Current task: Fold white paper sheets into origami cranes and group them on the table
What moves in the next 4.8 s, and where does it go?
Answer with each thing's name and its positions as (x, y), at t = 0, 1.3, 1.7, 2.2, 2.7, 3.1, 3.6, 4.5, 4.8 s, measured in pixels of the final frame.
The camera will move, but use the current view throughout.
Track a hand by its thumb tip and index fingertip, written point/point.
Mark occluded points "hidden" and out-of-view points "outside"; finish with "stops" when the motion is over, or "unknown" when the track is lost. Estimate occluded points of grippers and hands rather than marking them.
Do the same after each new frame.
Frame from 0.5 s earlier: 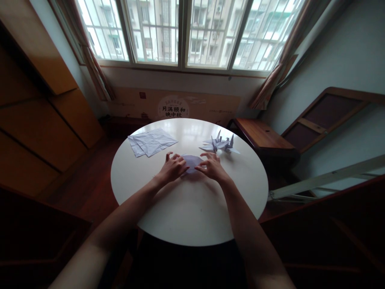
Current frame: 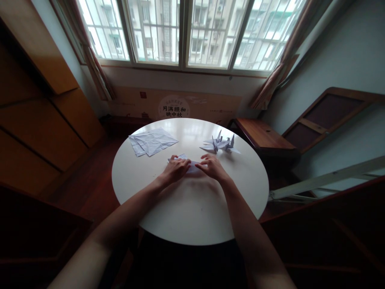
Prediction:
partly folded white paper: (192, 166) (189, 156) (183, 168) (188, 165) (189, 163) (192, 165) (193, 165) (192, 167) (187, 166)
left hand: (190, 166)/(189, 165) (182, 158)/(183, 158) (180, 158)/(181, 152) (185, 174)/(187, 167) (184, 167)/(189, 166) (188, 171)/(192, 176) (186, 169)/(188, 173) (187, 167)/(186, 162) (183, 165)/(186, 151)
right hand: (196, 165)/(198, 166) (208, 151)/(208, 142) (190, 165)/(190, 155) (190, 179)/(188, 167) (192, 166)/(190, 166) (195, 162)/(195, 157) (197, 163)/(194, 159) (195, 163)/(194, 163) (190, 171)/(191, 152)

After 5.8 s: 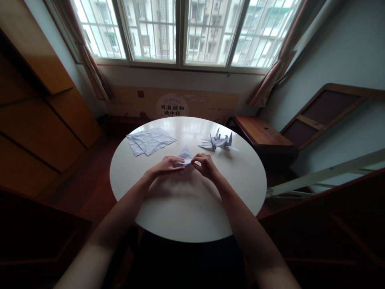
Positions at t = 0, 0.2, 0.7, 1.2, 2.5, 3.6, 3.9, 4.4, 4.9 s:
partly folded white paper: (185, 160) (185, 160) (186, 166) (190, 164) (190, 164) (188, 162) (186, 162) (187, 167) (190, 166)
left hand: (184, 169)/(186, 164) (183, 169)/(185, 164) (177, 163)/(183, 163) (189, 168)/(191, 161) (187, 169)/(191, 161) (183, 165)/(185, 164) (182, 168)/(185, 164) (185, 167)/(189, 165) (187, 171)/(192, 173)
right hand: (192, 164)/(190, 165) (192, 165)/(191, 166) (192, 168)/(188, 160) (195, 164)/(193, 164) (193, 168)/(194, 168) (199, 158)/(197, 156) (198, 159)/(196, 155) (189, 167)/(188, 167) (193, 163)/(193, 162)

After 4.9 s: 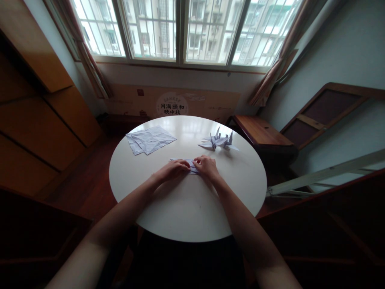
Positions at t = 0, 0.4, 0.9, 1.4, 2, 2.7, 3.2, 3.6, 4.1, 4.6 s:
left hand: (187, 170)/(192, 172) (188, 171)/(193, 172) (186, 167)/(188, 166) (185, 167)/(188, 167) (185, 168)/(185, 168) (186, 169)/(185, 172) (184, 165)/(183, 167) (186, 161)/(185, 164) (185, 164)/(185, 158) (185, 168)/(185, 169)
right hand: (193, 162)/(193, 161) (193, 165)/(191, 165) (187, 167)/(186, 168) (190, 167)/(184, 165) (189, 170)/(183, 165) (188, 169)/(185, 167) (189, 167)/(186, 163) (193, 157)/(189, 148) (188, 166)/(185, 159) (185, 170)/(186, 169)

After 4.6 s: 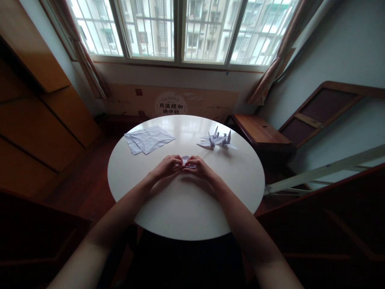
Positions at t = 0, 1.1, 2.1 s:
left hand: (184, 167)/(183, 169) (185, 167)/(186, 167) (178, 158)/(171, 155)

